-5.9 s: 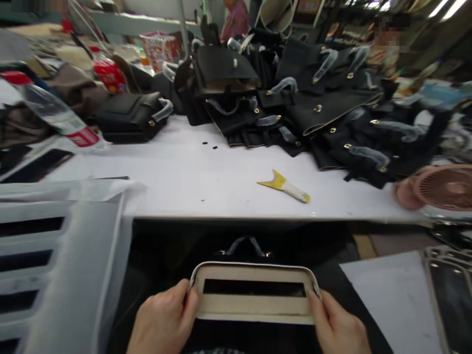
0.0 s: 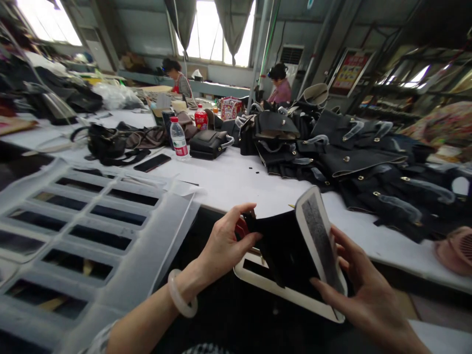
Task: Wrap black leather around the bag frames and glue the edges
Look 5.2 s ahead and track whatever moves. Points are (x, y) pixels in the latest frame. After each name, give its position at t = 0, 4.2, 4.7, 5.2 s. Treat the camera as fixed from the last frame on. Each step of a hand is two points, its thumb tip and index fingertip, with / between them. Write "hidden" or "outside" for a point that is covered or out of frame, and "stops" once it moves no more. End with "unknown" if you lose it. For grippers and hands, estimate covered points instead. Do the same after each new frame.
black leather bag shell with cream rim and handle: (284, 290) hidden (266, 264) (263, 257)
black bag frame insert with cream-edged grey panel: (295, 251) hidden (268, 275) (265, 270)

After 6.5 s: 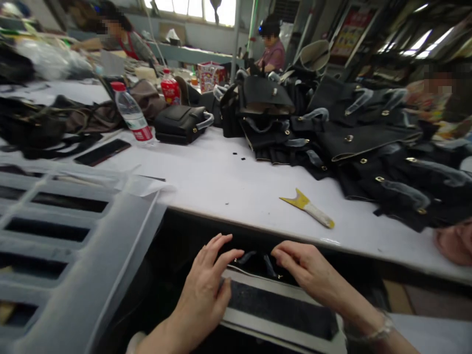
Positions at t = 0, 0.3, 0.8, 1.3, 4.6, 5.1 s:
black leather bag shell with cream rim and handle: (269, 300) (281, 303) (276, 301) (273, 298) (279, 305) (276, 304)
black bag frame insert with cream-edged grey panel: (274, 310) (284, 313) (279, 311) (277, 310) stops
left hand: (223, 279)/(243, 256) (252, 306)/(270, 296) (255, 312)/(268, 300) (258, 306)/(270, 295) outside/(336, 337) outside/(353, 351)
right hand: (273, 255)/(278, 270) (290, 280)/(292, 293) (286, 280)/(293, 294) (277, 282)/(289, 289) unknown

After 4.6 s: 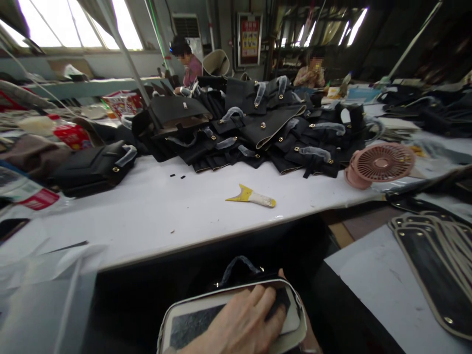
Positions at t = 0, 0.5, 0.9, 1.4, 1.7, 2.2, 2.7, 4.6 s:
black leather bag shell with cream rim and handle: (232, 310) (227, 311) (224, 314) (226, 317) (227, 312) stops
left hand: (281, 329)/(285, 306) (282, 345)/(294, 311) (268, 336)/(276, 319) (284, 284)/(286, 290) (280, 282)/(288, 290) (279, 279)/(291, 290) (280, 280)/(291, 288) (267, 267)/(277, 259)

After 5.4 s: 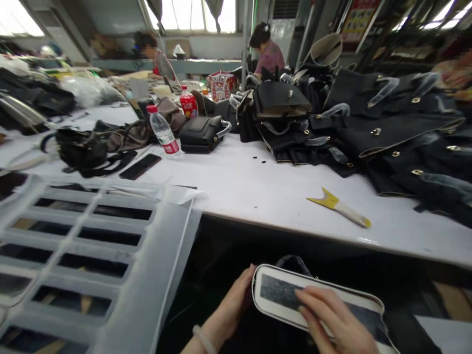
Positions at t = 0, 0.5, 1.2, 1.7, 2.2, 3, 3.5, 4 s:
left hand: (253, 265)/(266, 270) (249, 270)/(257, 263) (252, 278)/(264, 270) (259, 283)/(267, 270) (260, 285)/(262, 269) (248, 276)/(260, 269) unknown
right hand: (310, 314)/(302, 296) (270, 295)/(261, 280) (272, 297)/(266, 282) (270, 297)/(267, 283) (269, 300)/(267, 285) (277, 306)/(257, 284) (282, 305)/(256, 286) (308, 332)/(289, 315)

